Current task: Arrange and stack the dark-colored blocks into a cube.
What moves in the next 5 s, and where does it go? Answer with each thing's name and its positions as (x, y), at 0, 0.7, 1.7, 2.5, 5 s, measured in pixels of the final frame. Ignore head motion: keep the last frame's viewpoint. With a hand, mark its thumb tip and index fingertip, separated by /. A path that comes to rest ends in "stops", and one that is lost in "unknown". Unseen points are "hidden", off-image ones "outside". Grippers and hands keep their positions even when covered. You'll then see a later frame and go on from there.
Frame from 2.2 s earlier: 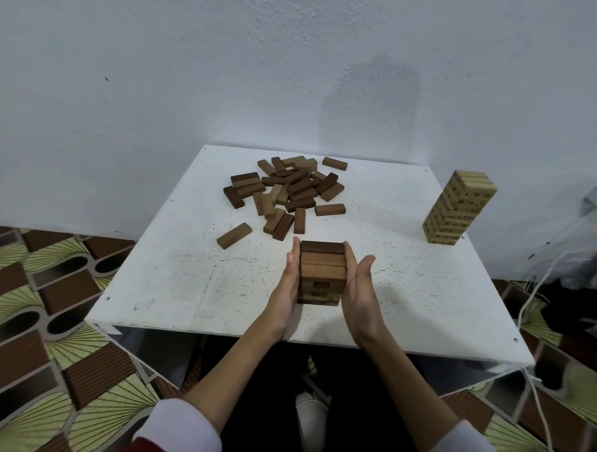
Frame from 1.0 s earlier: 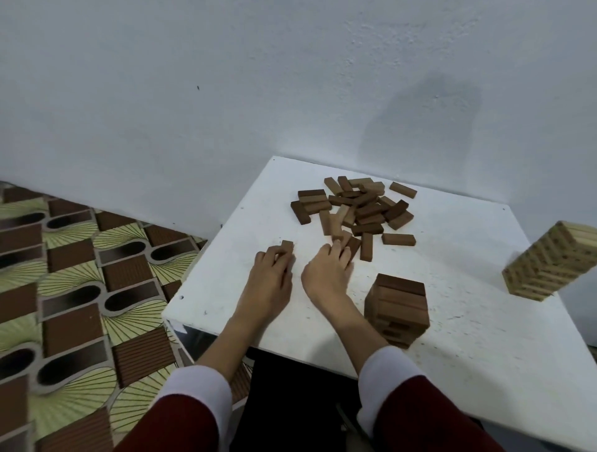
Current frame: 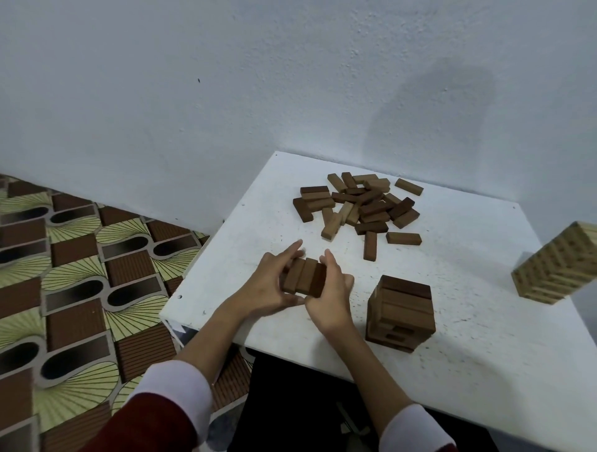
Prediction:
brown wooden block: (293, 275) (291, 282) (295, 265) (394, 295) (392, 294)
brown and dark brown pair of wooden blocks: (312, 278) (308, 285) (314, 266) (421, 301) (423, 298)
left hand: (307, 300)/(302, 242) (299, 305)/(306, 251) (314, 292)/(311, 221) (409, 326)/(410, 248) unknown
right hand: (310, 299)/(323, 251) (301, 299)/(316, 254) (317, 281)/(319, 221) (412, 329)/(419, 256) (466, 302)/(430, 274)

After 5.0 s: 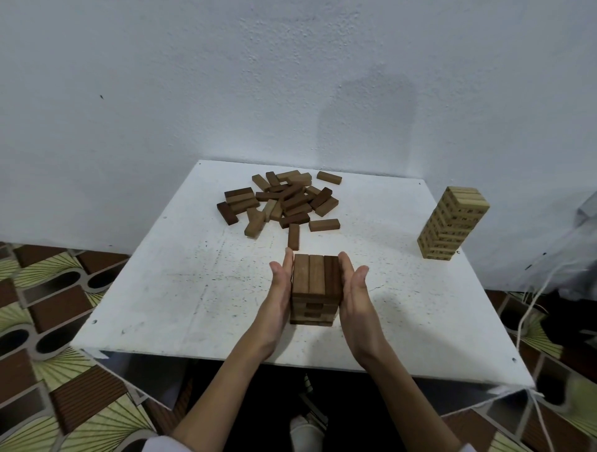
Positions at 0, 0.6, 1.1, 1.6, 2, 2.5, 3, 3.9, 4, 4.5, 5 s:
row of three brown wooden blocks: hidden hidden hidden hidden (294, 251) (285, 255) (250, 277) (239, 277) stops

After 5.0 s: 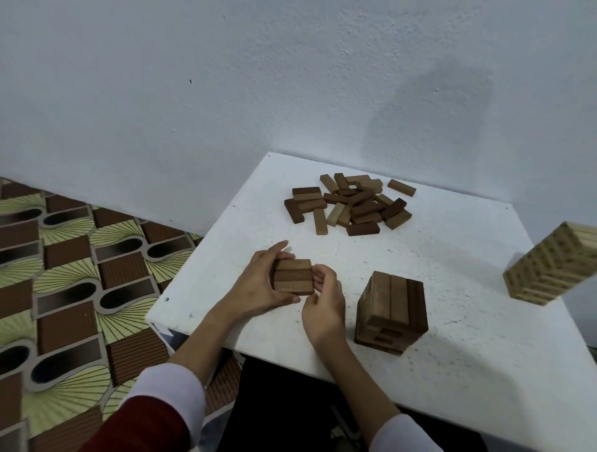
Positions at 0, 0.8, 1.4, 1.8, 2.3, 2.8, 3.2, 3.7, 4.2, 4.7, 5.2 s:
row of three brown wooden blocks: (293, 276) (292, 276) (290, 274) (312, 239) (409, 291) (408, 298) (406, 295) stops
left hand: (298, 298)/(288, 240) (300, 301)/(288, 240) (294, 294)/(285, 242) (314, 266)/(306, 200) (405, 319)/(408, 243) (406, 329)/(403, 244) (401, 325)/(398, 242) unknown
right hand: (316, 296)/(312, 264) (312, 296)/(312, 264) (304, 295)/(310, 260) (320, 256)/(325, 206) (413, 318)/(422, 253) (408, 333)/(420, 254) (401, 325)/(412, 252) unknown

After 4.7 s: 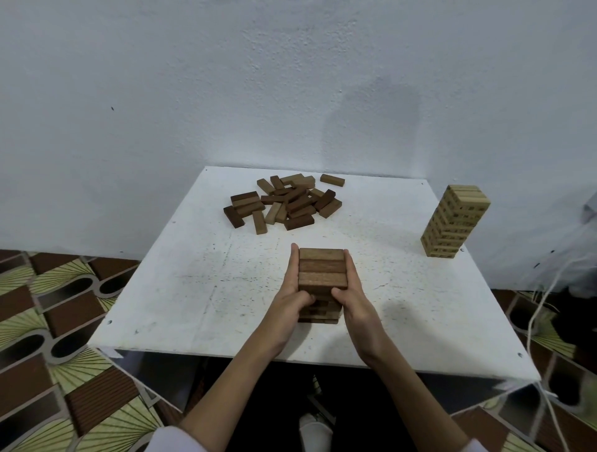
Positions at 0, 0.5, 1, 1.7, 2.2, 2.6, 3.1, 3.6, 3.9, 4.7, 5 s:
dark and light pair of wooden blocks: hidden hidden hidden (252, 220) (245, 224) (230, 248) (221, 266) (226, 272) (227, 276) (226, 282) (227, 281)
dark brown wooden block: (299, 222) (299, 222) (299, 222) (297, 222) (306, 227) (269, 217) (240, 260) (246, 268) (246, 275) stops
left hand: (308, 296)/(300, 244) (307, 291)/(299, 244) (281, 292)/(279, 239) (251, 236)/(252, 212) (251, 243)/(257, 231) (241, 265)/(239, 261) (229, 278)/(221, 267) (235, 291)/(220, 242) (233, 294)/(226, 249) (228, 302)/(230, 255) (231, 302)/(229, 255)
right hand: (333, 291)/(337, 248) (335, 287)/(338, 248) (358, 261)/(351, 238) (311, 223)/(297, 222) (306, 232)/(309, 225) (263, 219)/(269, 217) (236, 264)/(239, 253) (242, 276)/(248, 243) (235, 288)/(241, 248) (233, 295)/(238, 253) (230, 299)/(236, 254)

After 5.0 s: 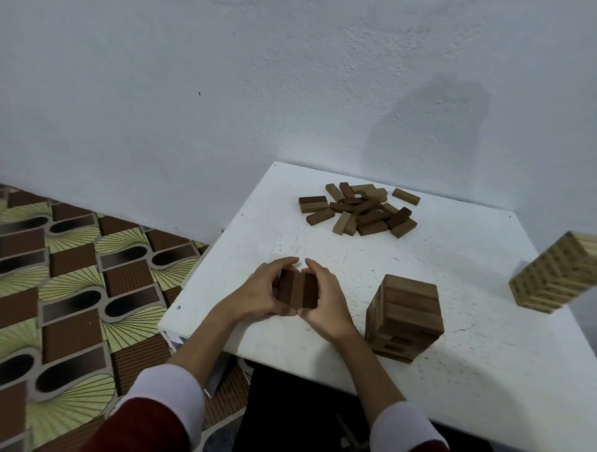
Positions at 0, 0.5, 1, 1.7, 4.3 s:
dark and light pair of wooden blocks: (292, 289) (284, 269) (390, 280) (401, 300) (404, 296)
dark brown wooden block: (311, 291) (301, 271) (423, 285) (434, 308) (432, 302)
left hand: (294, 311)/(298, 261) (294, 299)/(291, 234) (405, 316)/(402, 220) (413, 331)/(410, 245) (377, 256)/(370, 238)
right hand: (293, 308)/(304, 262) (283, 286)/(292, 225) (401, 313)/(411, 233) (415, 337)/(439, 256) (494, 285)/(464, 258)

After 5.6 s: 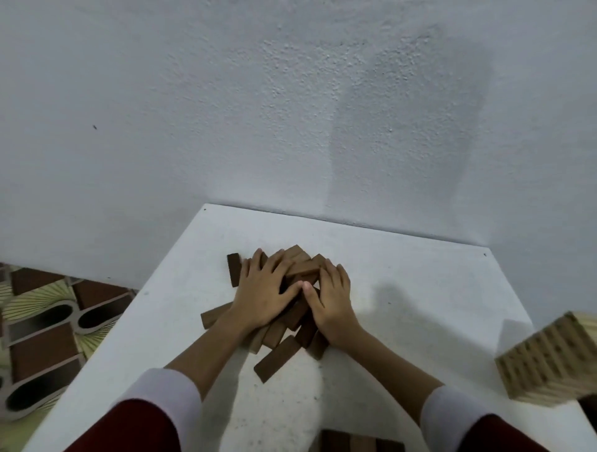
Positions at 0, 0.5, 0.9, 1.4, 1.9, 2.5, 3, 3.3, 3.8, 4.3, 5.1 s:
pile of loose brown wooden blocks: (291, 298) (266, 334) (259, 337) (254, 341) stops
pair of brown wooden blocks: hidden (193, 360) (193, 360) (189, 360) (197, 358) (194, 411) (194, 433) (201, 433) (206, 424) stops
dark brown wooden block: (277, 359) (277, 359) (277, 359) (277, 359) (229, 399) (232, 415) (239, 421) (232, 423) (226, 429) stops
left hand: (301, 282)/(293, 254) (311, 350)/(303, 294) (298, 354)/(292, 308) (198, 400)/(216, 392) (185, 410)/(195, 363) (164, 409)/(175, 412) outside/(185, 392) outside/(203, 378) outside/(201, 372) outside/(201, 377) outside/(205, 382)
right hand: (305, 277)/(309, 263) (324, 328)/(324, 323) (325, 330)/(315, 321) (272, 355)/(250, 366) (223, 445)/(212, 397) outside/(224, 418) outside/(230, 402) outside/(223, 410) outside/(231, 414) outside/(234, 414) outside/(230, 412)

